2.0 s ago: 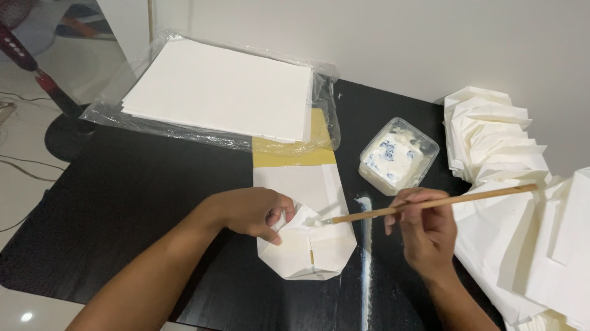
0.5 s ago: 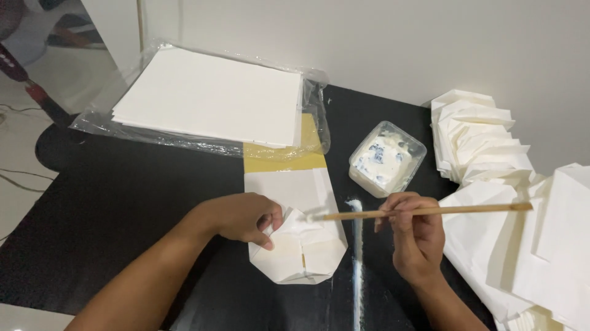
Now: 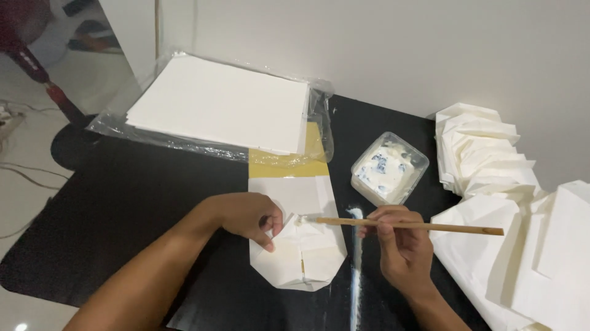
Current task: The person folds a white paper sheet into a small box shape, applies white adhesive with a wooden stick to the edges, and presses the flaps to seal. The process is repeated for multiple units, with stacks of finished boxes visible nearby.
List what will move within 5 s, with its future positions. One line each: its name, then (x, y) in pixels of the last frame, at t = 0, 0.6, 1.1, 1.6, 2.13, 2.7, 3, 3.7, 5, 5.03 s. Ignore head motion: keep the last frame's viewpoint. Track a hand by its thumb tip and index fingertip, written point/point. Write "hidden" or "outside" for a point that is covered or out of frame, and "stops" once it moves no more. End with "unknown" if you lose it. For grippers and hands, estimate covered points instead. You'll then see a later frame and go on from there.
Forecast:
wooden glue brush: (404, 225) (409, 208) (402, 216) (390, 221) (403, 216) (412, 224) (396, 228) (394, 230) (409, 230) (404, 231)
right hand: (383, 225)/(382, 222) (417, 205)/(408, 204) (392, 216)/(393, 213) (379, 221)/(377, 220) (394, 219)/(391, 206) (395, 222)/(392, 222) (387, 228)/(381, 226) (379, 229)/(376, 229) (391, 227)/(389, 225) (387, 229)/(384, 227)

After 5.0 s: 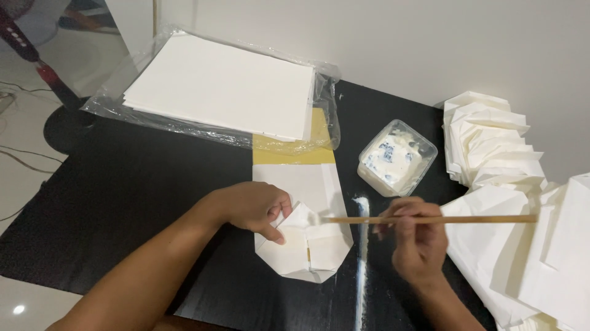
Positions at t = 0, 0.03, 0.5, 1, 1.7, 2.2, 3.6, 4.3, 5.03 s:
wooden glue brush: (424, 220) (419, 221) (423, 214) (411, 219) (461, 185) (438, 188) (409, 207) stops
folded white paper box: (301, 222) (302, 221) (301, 222) (301, 222) (302, 220) (302, 219) (297, 211) stops
left hand: (279, 244)/(285, 221) (279, 244)/(285, 221) (279, 244)/(281, 223) (279, 244)/(278, 225) (285, 249)/(280, 226) (287, 244)/(281, 221) (287, 231)/(275, 216) (286, 237)/(294, 225) (300, 255)/(293, 239)
right hand: (403, 217)/(400, 215) (398, 218)/(395, 216) (405, 211)/(402, 211) (393, 217)/(388, 216) (445, 168)/(442, 175) (415, 177)/(421, 180) (324, 245)/(314, 226) (321, 248)/(316, 219) (317, 253)/(316, 230)

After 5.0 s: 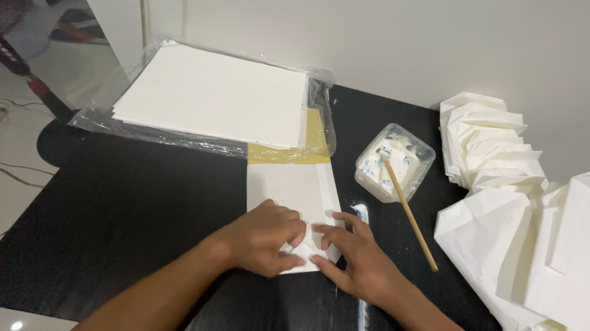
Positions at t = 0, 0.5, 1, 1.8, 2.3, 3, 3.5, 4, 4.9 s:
wooden glue brush: (409, 211) (409, 211) (409, 211) (449, 187) (476, 187) (496, 189) (456, 219) (437, 252) (429, 258)
left hand: (300, 265)/(291, 248) (304, 254)/(301, 244) (303, 252)/(302, 245) (304, 253)/(294, 247) (305, 247)/(294, 248) (303, 275)/(299, 251) (295, 300)/(287, 260) (295, 298)/(294, 251) (296, 298)/(312, 228)
right hand: (317, 262)/(315, 238) (318, 268)/(319, 255) (532, 251)/(552, 248) (444, 189)/(434, 181) (478, 185)/(461, 185) (503, 184)/(489, 187) (480, 216)/(459, 219) (439, 255)/(416, 256) (431, 264)/(408, 262)

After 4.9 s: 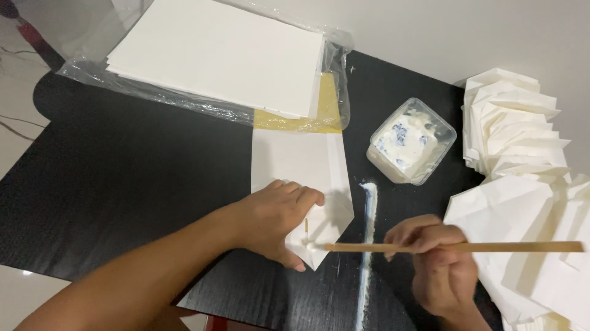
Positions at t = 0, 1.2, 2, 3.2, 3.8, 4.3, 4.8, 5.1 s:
wooden glue brush: (446, 247) (458, 245) (445, 221) (461, 273) (448, 268) (449, 264) (447, 256) (423, 245)
left hand: (298, 274)/(319, 205) (295, 276)/(320, 204) (297, 276)/(322, 201) (291, 280)/(321, 201) (311, 199)/(306, 200) (302, 208)/(286, 198) stops
right hand: (450, 255)/(423, 250) (464, 254)/(448, 246) (449, 221)/(433, 223) (426, 271)/(430, 267) (424, 270)/(414, 262) (461, 266)/(458, 258) (464, 263)/(444, 260) (425, 245)/(407, 243)

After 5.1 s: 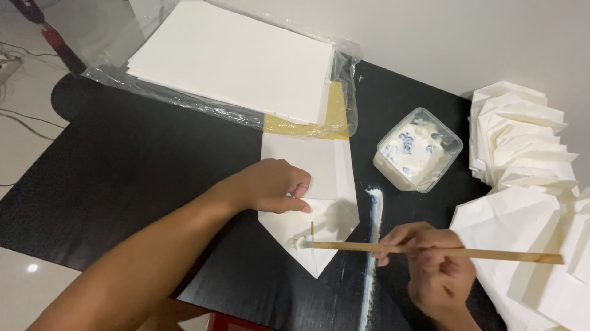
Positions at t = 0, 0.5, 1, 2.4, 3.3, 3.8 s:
wooden glue brush: (430, 251) (448, 263) (440, 253) (455, 260) (462, 258) (519, 200)
left hand: (308, 211)/(290, 200) (306, 211)/(284, 199) (306, 210)/(284, 199) (307, 210)/(285, 199) (307, 210)/(286, 200) (301, 261)/(300, 219)
right hand: (431, 251)/(413, 249) (459, 267)/(450, 265) (438, 256)/(421, 254) (475, 266)/(453, 258) (486, 264)/(476, 254) (521, 186)/(504, 190)

